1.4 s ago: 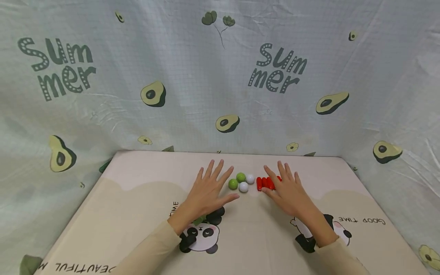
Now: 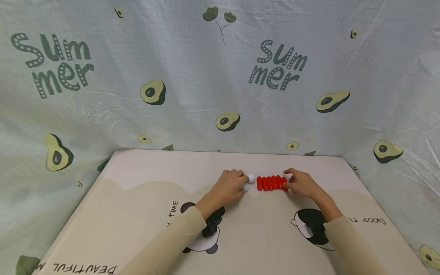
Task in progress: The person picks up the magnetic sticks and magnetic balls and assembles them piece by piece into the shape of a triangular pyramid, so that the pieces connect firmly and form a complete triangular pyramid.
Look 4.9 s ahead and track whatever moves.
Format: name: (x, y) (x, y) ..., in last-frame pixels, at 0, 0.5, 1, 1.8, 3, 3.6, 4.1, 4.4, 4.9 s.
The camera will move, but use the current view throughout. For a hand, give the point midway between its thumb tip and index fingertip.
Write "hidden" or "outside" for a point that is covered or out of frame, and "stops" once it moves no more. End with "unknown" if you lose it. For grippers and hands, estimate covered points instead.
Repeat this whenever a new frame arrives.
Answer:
white magnetic ball: (245, 187) (245, 188) (247, 185) (239, 187) (220, 204) (219, 206) (221, 205) (221, 208) (220, 209)
red magnetic stick: (284, 183) (284, 182) (288, 179) (276, 179) (238, 204) (232, 207) stops
left hand: (243, 185) (243, 186) (245, 184) (237, 187) (218, 203) (217, 205) (220, 204) (220, 207) (220, 209)
right hand: (281, 180) (282, 183) (285, 180) (269, 181) (236, 205) (229, 208) (231, 207) stops

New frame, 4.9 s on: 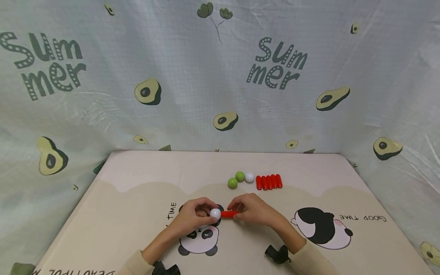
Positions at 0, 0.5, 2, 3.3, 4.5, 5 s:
white magnetic ball: (250, 178) (250, 178) (249, 177) (250, 182) (242, 214) (242, 215)
right hand: (229, 214) (230, 211) (246, 177) (247, 182) (237, 214) (237, 215)

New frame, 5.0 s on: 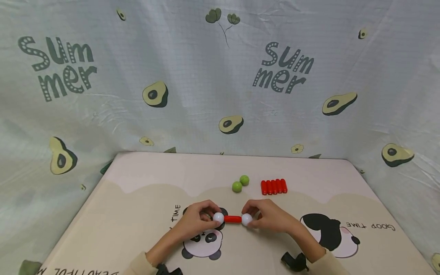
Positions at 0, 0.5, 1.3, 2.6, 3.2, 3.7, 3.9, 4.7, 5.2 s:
right hand: (242, 219) (242, 220) (242, 220) (249, 208) (267, 186) (275, 178) (277, 180) (280, 183) (280, 182)

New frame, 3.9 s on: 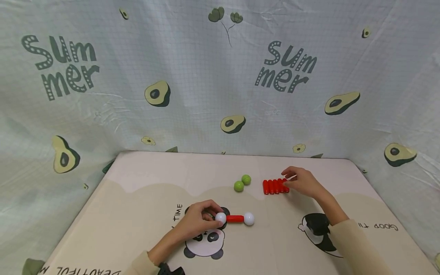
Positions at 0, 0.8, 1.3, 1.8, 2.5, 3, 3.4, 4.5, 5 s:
red magnetic stick: (286, 186) (286, 185) (287, 186) (286, 182) (274, 185) (263, 191) (256, 195) (248, 203) (244, 202)
right hand: (279, 179) (282, 183) (282, 182) (280, 180) (269, 183) (259, 189) (252, 194) (243, 202) (240, 201)

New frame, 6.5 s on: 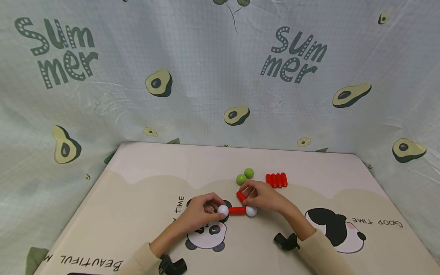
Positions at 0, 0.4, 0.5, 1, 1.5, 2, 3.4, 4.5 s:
green magnetic ball: (249, 173) (249, 173) (249, 173) (249, 173) (249, 173) (249, 173) (248, 172) (237, 177)
right hand: (239, 198) (239, 198) (239, 198) (239, 198) (239, 198) (241, 193) (244, 170) (232, 177)

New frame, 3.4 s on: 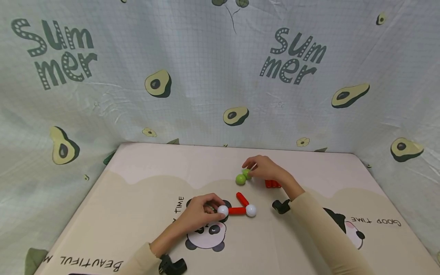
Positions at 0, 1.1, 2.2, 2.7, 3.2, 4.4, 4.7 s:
green magnetic ball: (247, 173) (236, 179) (233, 189) stops
right hand: (243, 171) (231, 179) (228, 190) stops

